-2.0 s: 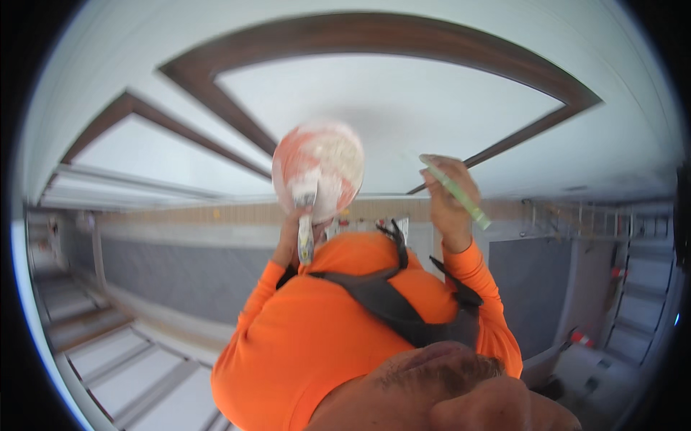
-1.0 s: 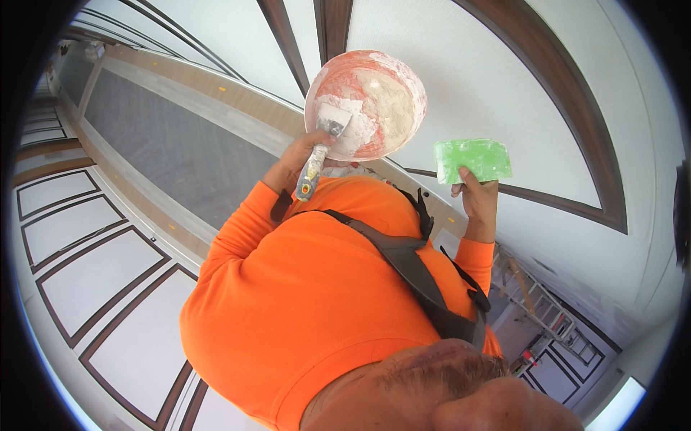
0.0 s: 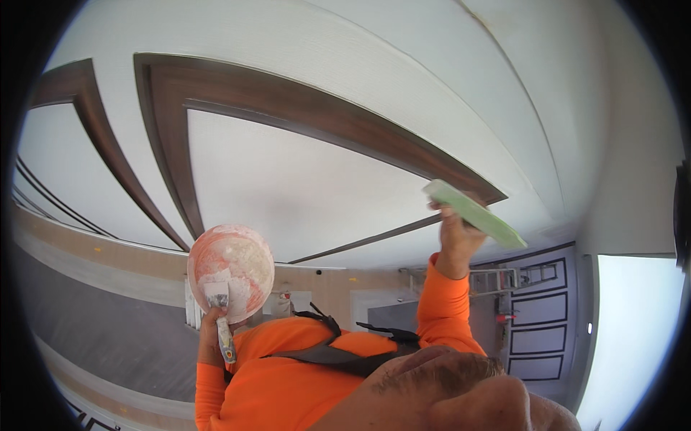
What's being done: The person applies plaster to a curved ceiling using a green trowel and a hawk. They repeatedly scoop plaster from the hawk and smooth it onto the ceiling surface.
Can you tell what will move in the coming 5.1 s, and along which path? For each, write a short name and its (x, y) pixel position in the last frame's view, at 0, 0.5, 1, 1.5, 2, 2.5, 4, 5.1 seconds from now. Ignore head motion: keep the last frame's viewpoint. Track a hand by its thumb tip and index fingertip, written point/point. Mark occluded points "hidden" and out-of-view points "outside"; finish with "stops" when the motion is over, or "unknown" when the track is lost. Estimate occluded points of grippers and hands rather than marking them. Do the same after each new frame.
green plastic scraper: (475, 213) (571, 166) (577, 144) (549, 132) (544, 128) (550, 129) (560, 127) (564, 126)
right hand: (443, 205)/(448, 192) (559, 130)/(565, 124) (559, 107)/(565, 100) (546, 106)/(553, 93) (538, 113)/(552, 91) (550, 101)/(555, 90) (544, 109)/(559, 91) (553, 109)/(563, 98)

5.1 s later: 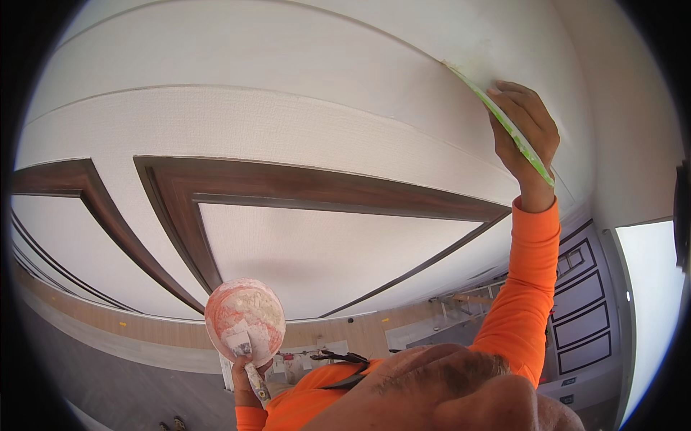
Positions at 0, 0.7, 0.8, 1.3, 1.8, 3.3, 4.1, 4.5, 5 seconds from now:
green plastic scraper: (504, 120) (536, 178) (512, 178) (450, 143) (452, 136) (501, 161) (379, 282) (371, 284) (359, 282)
right hand: (491, 108)/(492, 94) (514, 150)/(520, 134) (500, 154)/(508, 134) (451, 137)/(455, 113) (455, 129)/(454, 109) (494, 154)/(496, 135) (359, 286)/(362, 276) (351, 286)/(350, 283) (340, 294)/(344, 284)

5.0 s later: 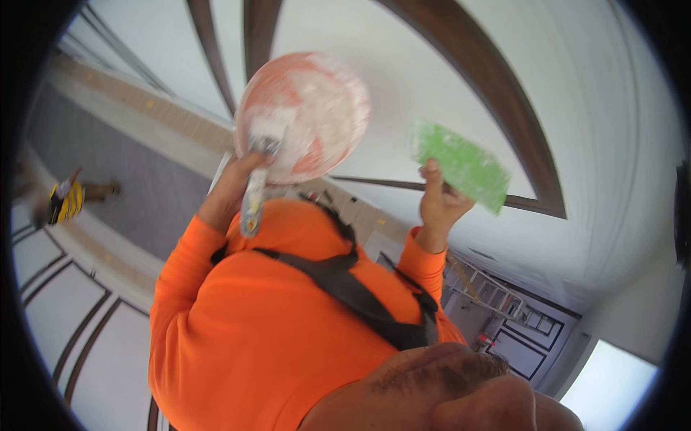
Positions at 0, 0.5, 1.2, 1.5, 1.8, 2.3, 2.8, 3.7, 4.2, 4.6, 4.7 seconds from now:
green plastic scraper: (461, 165) (401, 125) (364, 112) (361, 111) (363, 112) (358, 112) (353, 140) (365, 114) (362, 105) stops
putty knife with grey and yellow handle: (258, 178) (262, 174) (263, 176) (264, 176) (263, 176) (265, 175) (265, 175) (273, 174) stops
left hand: (269, 155)/(274, 140) (274, 158)/(276, 131) (275, 161)/(279, 131) (276, 161)/(281, 130) (275, 160)/(279, 130) (276, 160)/(281, 129) (275, 158)/(280, 133) (279, 157)/(279, 125) stops
right hand: (432, 160)/(442, 154) (380, 139)/(383, 133) (350, 128)/(352, 119) (348, 128)/(349, 120) (352, 126)/(354, 119) (348, 126)/(350, 122) (357, 138)/(359, 116) (349, 129)/(351, 120) (347, 124)/(349, 116) (344, 120)/(347, 115) (343, 119)/(346, 113)

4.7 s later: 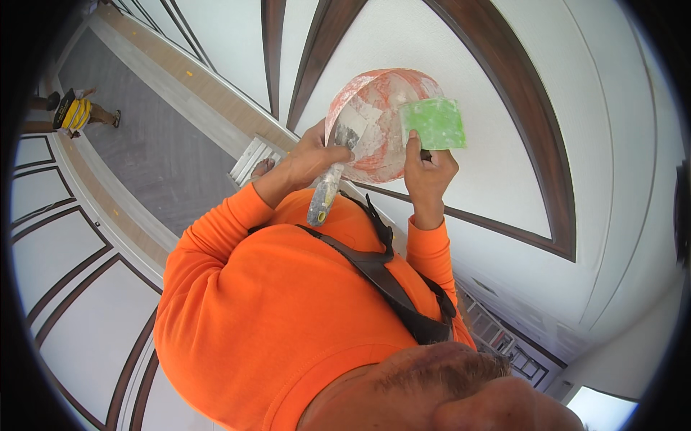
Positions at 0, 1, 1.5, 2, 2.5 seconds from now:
red plaster bowl: (385, 125) (380, 120) (371, 126) stops
green plastic scraper: (433, 124) (557, 194) (654, 206) (668, 200) (672, 198)
putty knife with grey and yellow handle: (337, 167) (325, 163) (320, 168) stops
left hand: (349, 154)/(352, 126) (341, 148)/(347, 132) (333, 153)/(336, 133) (332, 153)/(335, 141) (332, 153)/(335, 139)
right hand: (416, 133)/(419, 129) (561, 171)/(570, 173) (654, 184)/(661, 186) (663, 170)/(667, 180) (666, 169)/(671, 179)

